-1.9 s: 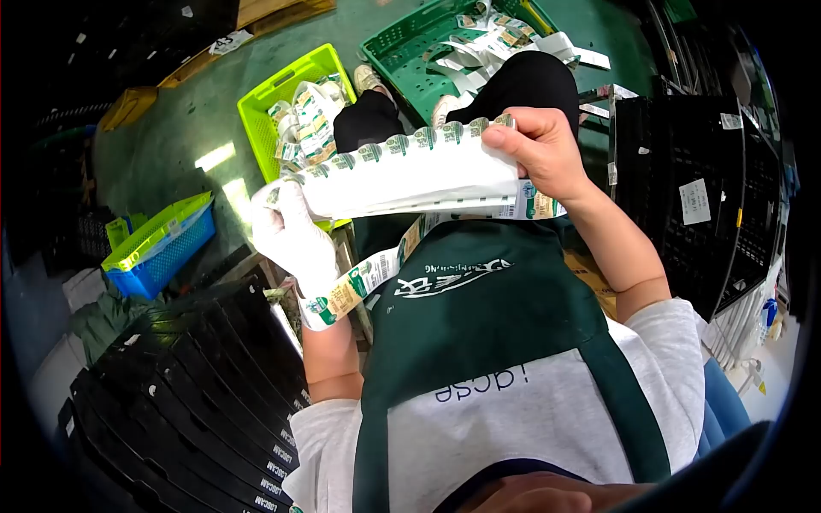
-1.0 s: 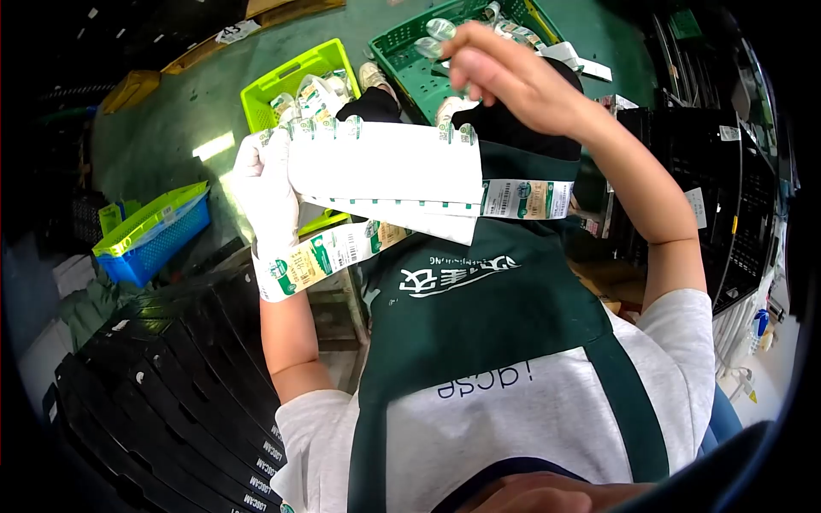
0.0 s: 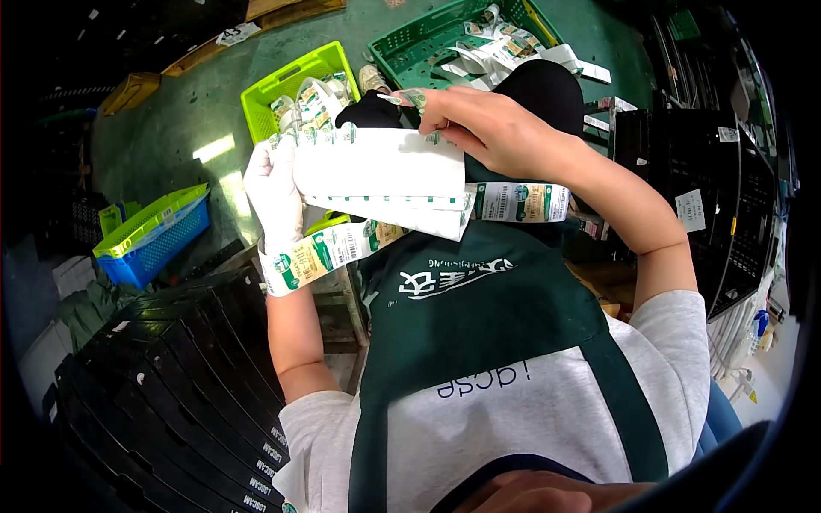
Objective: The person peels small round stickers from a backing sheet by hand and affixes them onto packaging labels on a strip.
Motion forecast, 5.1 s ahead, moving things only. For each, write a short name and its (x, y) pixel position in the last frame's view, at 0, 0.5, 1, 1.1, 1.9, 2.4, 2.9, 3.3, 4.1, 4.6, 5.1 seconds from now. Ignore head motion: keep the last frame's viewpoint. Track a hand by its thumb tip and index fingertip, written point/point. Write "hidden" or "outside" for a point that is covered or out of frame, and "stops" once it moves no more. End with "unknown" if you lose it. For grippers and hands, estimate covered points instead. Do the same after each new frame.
backing sheet of round stickers: (378, 176) (422, 272) (429, 342) (427, 356) (476, 364) stops
strip of packaging labels: (349, 242) (349, 242) (349, 242) (349, 242) (349, 242) (431, 211) (383, 153) (397, 151) (499, 42) (445, 109) (495, 194)
bunch of small round stickers: (408, 99) (537, 49) (528, 85) (527, 89) (473, 5) (473, 59) (443, 119) (439, 115) outside (509, 26) (628, 124)
left hand: (288, 140)/(294, 139) (321, 312)/(298, 277) (327, 466)/(293, 410) (305, 469)/(272, 426) (403, 100)/(409, 109) (370, 80)/(383, 75) (319, 59)/(310, 44) (419, 173)/(411, 137) (229, 55)/(246, 41) (354, 184)/(352, 186) (396, 239)/(389, 243)
right hand: (448, 133)/(416, 107) (550, 50)/outside (538, 57)/outside (530, 60)/outside (475, 69)/(453, 21) (478, 78)/(473, 30) (454, 155)/(436, 86) (450, 145)/(450, 77) (566, 26)/outside (551, 101)/(527, 35) (630, 220)/(620, 132)

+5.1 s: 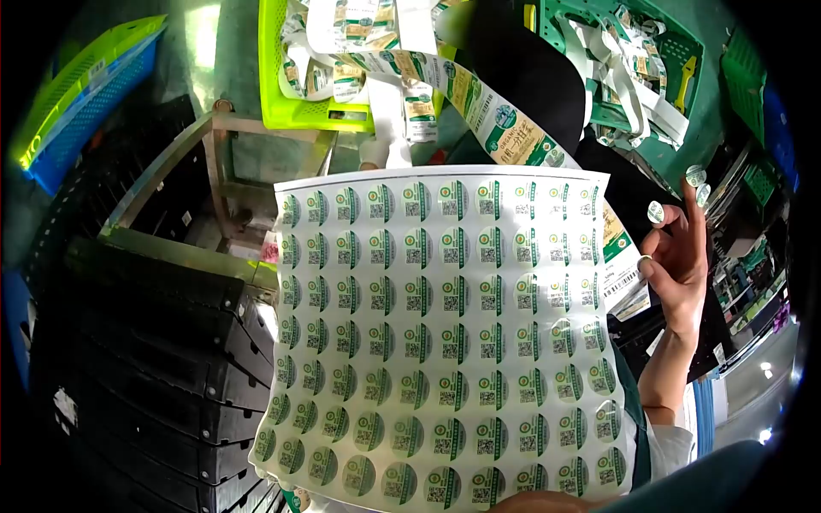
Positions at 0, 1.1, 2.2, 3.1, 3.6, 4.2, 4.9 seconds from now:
strip of packaging labels: (503, 126) (492, 76) (485, 83) (498, 87) (501, 85) (497, 98) (512, 88)
bunch of small round stickers: (694, 187) (602, 53) hidden (551, 2) hidden hidden hidden
left hand: (366, 122)/(358, 122) (401, 3)/(463, 4) (443, 45)/(458, 29) (497, 80)/(501, 50) (461, 45)/(479, 30) (446, 47)/(471, 15) (468, 45)/(488, 38)
right hand: (643, 263)/(679, 181) (554, 115)/(582, 50) (513, 90)/(531, 92) (550, 26)/(560, 23) (542, 89)/(556, 86) (508, 83)/(527, 77) (548, 89)/(553, 70)

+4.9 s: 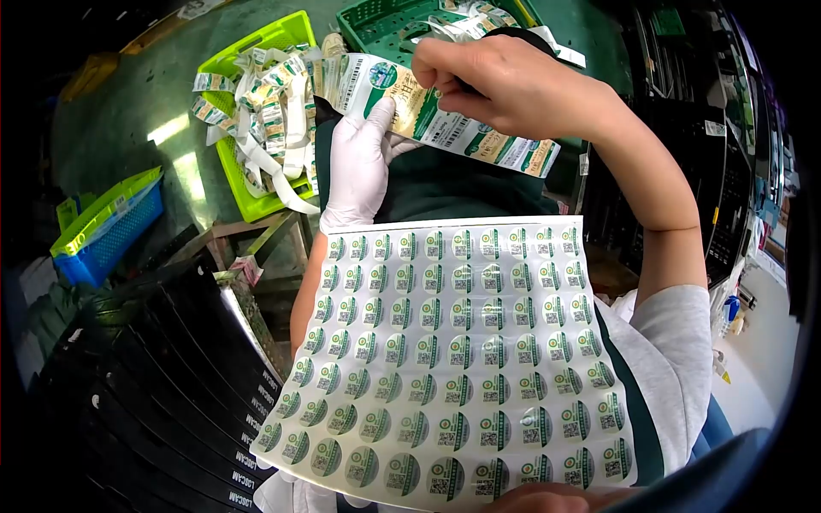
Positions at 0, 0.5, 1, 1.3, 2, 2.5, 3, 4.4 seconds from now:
backing sheet of round stickers: (449, 357) (449, 357) (449, 357) (449, 357) (449, 357) (449, 357) (449, 357) (465, 323)
strip of packaging labels: (430, 115) (430, 116) (434, 104) (429, 100) (424, 104) (431, 93) (412, 87) (609, 182)
bunch of small round stickers: hidden (443, 23) (423, 42) hidden hidden hidden hidden hidden
left hand: (381, 97)/(399, 85) (370, 97)/(390, 81) (424, 105)/(425, 80) (378, 89)/(388, 73) (348, 90)/(365, 68) (393, 92)/(417, 84) (387, 89)/(408, 78) (283, 438)/(288, 350)
right hand: (454, 99)/(445, 80) (444, 66)/(451, 38) (448, 60)/(429, 31) (460, 79)/(439, 53) (437, 77)/(439, 53) (463, 48)/(445, 22) (444, 73)/(413, 46) (546, 100)/(534, 77)

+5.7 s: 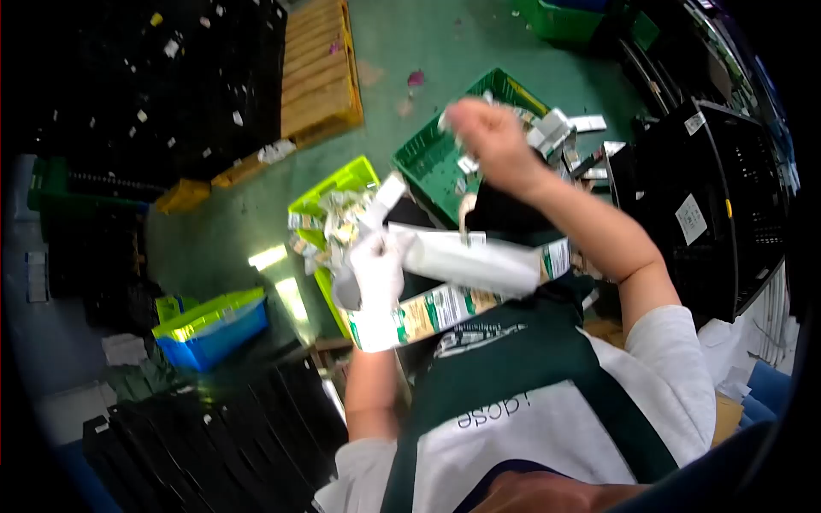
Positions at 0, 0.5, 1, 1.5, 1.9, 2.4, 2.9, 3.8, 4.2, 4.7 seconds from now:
backing sheet of round stickers: (459, 260) (441, 238) (603, 350) (543, 386) stops
strip of packaging labels: (436, 310) (477, 286) (422, 309) (350, 334) (369, 284) (419, 248) (418, 235) (431, 239) (443, 230) (432, 239)
bunch of small round stickers: (448, 119) (441, 158) (546, 101) (475, 175) (425, 229) (428, 201) (443, 222) (428, 199) hidden hidden
left hand: (414, 235)/(406, 244) (392, 217)/(391, 217) (553, 456)/(568, 452) (329, 182)/(332, 156) (341, 214)/(329, 184) (371, 242)/(379, 226) (403, 229)/(405, 213) (389, 233)/(394, 220) (434, 234)/(437, 218) (404, 232)/(409, 219)
right hand: (441, 136)/(460, 152) (483, 215)/(459, 166) (549, 162)/(540, 97) (467, 281)/(446, 239) (444, 270)/(428, 233) (433, 215)/(436, 209) (440, 207)/(446, 230) (422, 216)/(447, 199) (392, 189)/(406, 181) (431, 219)/(427, 206)

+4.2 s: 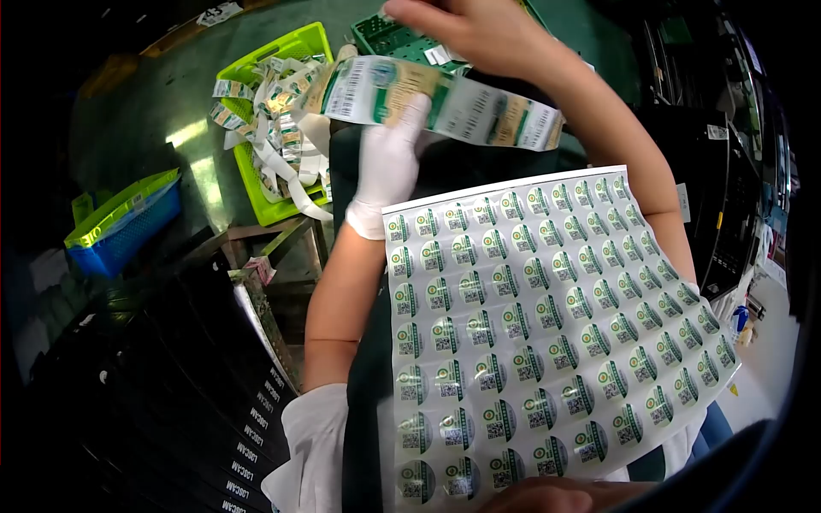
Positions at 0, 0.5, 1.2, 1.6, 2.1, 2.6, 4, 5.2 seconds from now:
strip of packaging labels: (430, 100) (412, 108) (440, 95) (434, 105) (449, 93) (440, 95) (398, 95) (425, 91)
left hand: (419, 102)/(423, 84) (377, 88)/(386, 75) (417, 90)/(421, 74) (408, 87)/(415, 72) (425, 90)/(425, 69) (407, 84)/(424, 76) (343, 76)/(375, 59) (332, 84)/(361, 64)
right hand: (391, 18)/(411, 16) (423, 79)/(423, 61) (454, 44)/(440, 18) (450, 65)/(439, 32) (435, 50)/(430, 37) (447, 50)/(413, 32) (414, 71)/(408, 51) (436, 53)/(434, 32)

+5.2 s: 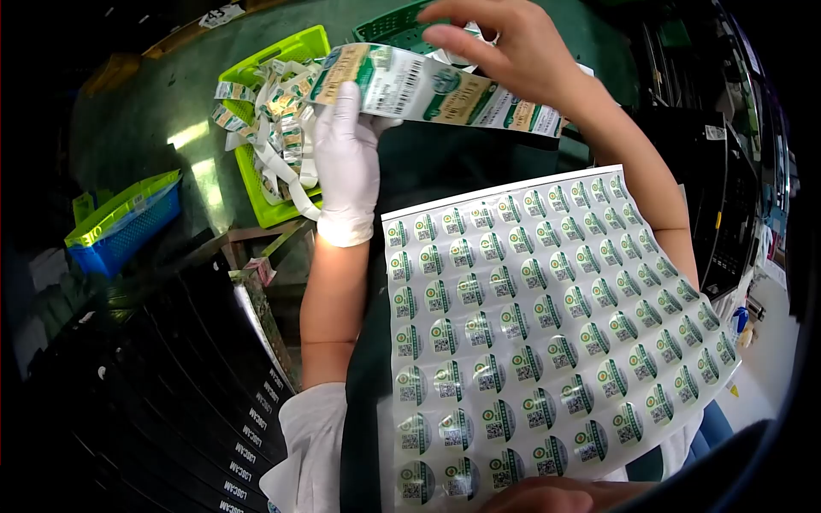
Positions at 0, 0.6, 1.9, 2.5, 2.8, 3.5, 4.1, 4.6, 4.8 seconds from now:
backing sheet of round stickers: (539, 333) (539, 333) (539, 333) (473, 82) (406, 72) (397, 90) (396, 91) (368, 110) (374, 131)
strip of packaging labels: (426, 90) (438, 84) (346, 159) (338, 189) (359, 164) stops
left hand: (334, 84)/(363, 64) (403, 83)/(422, 69) (285, 79)/(231, 46) (365, 130)/(370, 100) (329, 128)/(334, 105) (339, 123)/(324, 87) (326, 130)/(321, 106) (273, 104)/(276, 103) (284, 103)/(285, 99)
right hand: (437, 53)/(435, 33) (457, 38)/outside (374, 133)/(365, 104) (559, 96)/(525, 88) (484, 98)/(479, 80) (467, 80)/(470, 53) (463, 95)/(466, 80) (437, 86)/(450, 98) (418, 83)/(442, 72)

